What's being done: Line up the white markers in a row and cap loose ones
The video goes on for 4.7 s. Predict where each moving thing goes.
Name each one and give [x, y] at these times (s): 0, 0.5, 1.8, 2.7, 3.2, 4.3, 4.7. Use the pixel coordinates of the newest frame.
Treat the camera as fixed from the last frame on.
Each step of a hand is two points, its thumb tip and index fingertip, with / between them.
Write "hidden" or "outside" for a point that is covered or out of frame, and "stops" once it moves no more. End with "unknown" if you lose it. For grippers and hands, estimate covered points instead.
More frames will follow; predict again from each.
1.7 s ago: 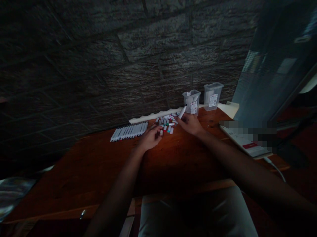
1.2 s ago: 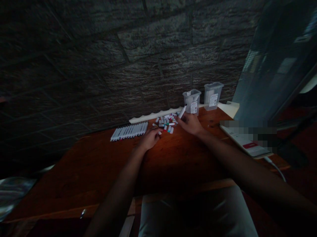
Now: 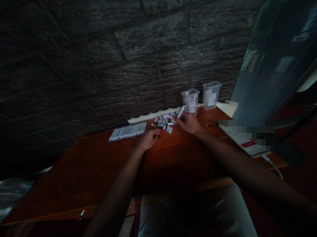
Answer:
white cap with orange end: [158, 135] [156, 134] [164, 131] [187, 167] [173, 146] hidden hidden
left hand: [157, 136]/[163, 132] [154, 136]/[159, 133] [168, 132]/[164, 130] [186, 155]/[185, 140] [173, 139]/[169, 125] [155, 131]/[154, 126] [157, 129]/[156, 123]

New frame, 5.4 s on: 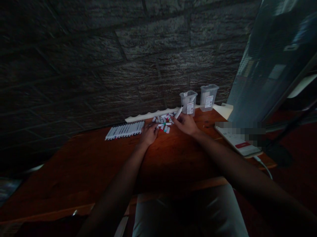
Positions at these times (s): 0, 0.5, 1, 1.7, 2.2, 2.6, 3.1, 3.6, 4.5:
white marker: [179, 113] [179, 112] [184, 108] [176, 118] [180, 113] [183, 110] [185, 107] [185, 109] [182, 111]
left hand: [157, 129]/[159, 125] [157, 124]/[157, 124] [164, 127]/[164, 124] [164, 128]/[163, 125] [163, 127]/[162, 124] [163, 128]/[161, 124] [162, 127]/[161, 122] [153, 129]/[154, 124] [157, 129]/[158, 126]
right hand: [171, 118]/[176, 123] [172, 117]/[176, 122] [173, 111]/[174, 114] [167, 123]/[166, 124] [173, 115]/[171, 115] [174, 113]/[173, 114] [176, 109]/[177, 115] [175, 111]/[177, 118] [173, 115]/[176, 120]

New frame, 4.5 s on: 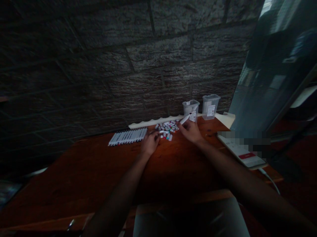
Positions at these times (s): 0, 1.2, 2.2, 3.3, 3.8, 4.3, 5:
white marker: [185, 119] [183, 120] [183, 121] [183, 122] [183, 122] [181, 124] [176, 123]
white cap with pink end: hidden [161, 139] [161, 139] [165, 134] [167, 133] [170, 133] [181, 133]
left hand: [160, 137]/[161, 133] [164, 140]/[159, 132] [164, 141]/[161, 137] [166, 137]/[165, 134] [167, 137]/[165, 132] [169, 140]/[167, 133] [156, 129]/[156, 130]
right hand: [177, 123]/[179, 128] [176, 125]/[179, 129] [176, 126]/[179, 130] [174, 124]/[176, 131] [173, 125]/[174, 132] [171, 127]/[171, 133] [176, 123]/[173, 128]

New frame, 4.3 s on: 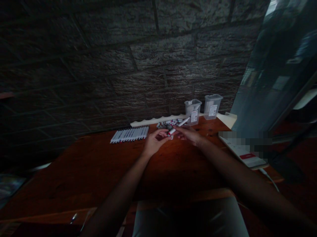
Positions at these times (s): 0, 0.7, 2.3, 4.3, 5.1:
white marker: [183, 122] [178, 122] hidden hidden [146, 125]
white cap with pink end: [171, 132] [182, 132] hidden hidden hidden
left hand: [171, 138]/[169, 132] [158, 128]/[158, 128] [158, 129]/[158, 130] unknown

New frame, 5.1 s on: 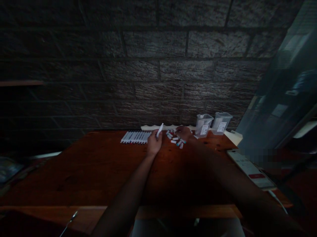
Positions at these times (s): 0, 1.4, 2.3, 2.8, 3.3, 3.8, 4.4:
white marker: [159, 130] [162, 132] [162, 133] [174, 138] [178, 140] [181, 141] [202, 135]
white cap with pink end: hidden hidden [184, 131] [190, 134] [189, 137] [190, 139] hidden
left hand: [161, 133]/[162, 131] [165, 134]/[164, 133] [164, 134]/[165, 133] [175, 141]/[176, 137] [178, 143]/[178, 139] [181, 144]/[180, 139] [170, 136]/[169, 134]
right hand: [176, 133]/[176, 133] [191, 138]/[189, 139] [181, 133]/[180, 131] [191, 137]/[188, 133] [188, 140]/[185, 134] [186, 143]/[183, 140] [209, 121]/[201, 129]

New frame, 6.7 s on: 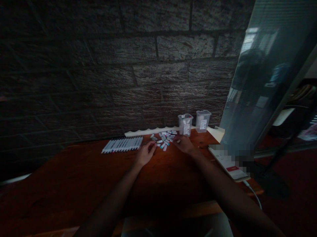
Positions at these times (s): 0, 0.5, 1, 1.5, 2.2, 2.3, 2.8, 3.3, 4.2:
white marker: [142, 142] [142, 142] [143, 140] [148, 143] [149, 143] [149, 141] stops
left hand: [156, 145]/[157, 143] [155, 146]/[156, 143] [147, 146]/[146, 144] [148, 146]/[148, 147] [150, 141]/[151, 141] [149, 140]/[150, 139] [149, 140]/[149, 137] [144, 137]/[147, 134] [141, 135]/[145, 134]
right hand: [174, 142]/[172, 143] [170, 146]/[168, 144] [171, 146]/[169, 144] [171, 145]/[169, 145] [165, 152]/[160, 148] [166, 152]/[161, 149] [167, 151]/[164, 150] stops

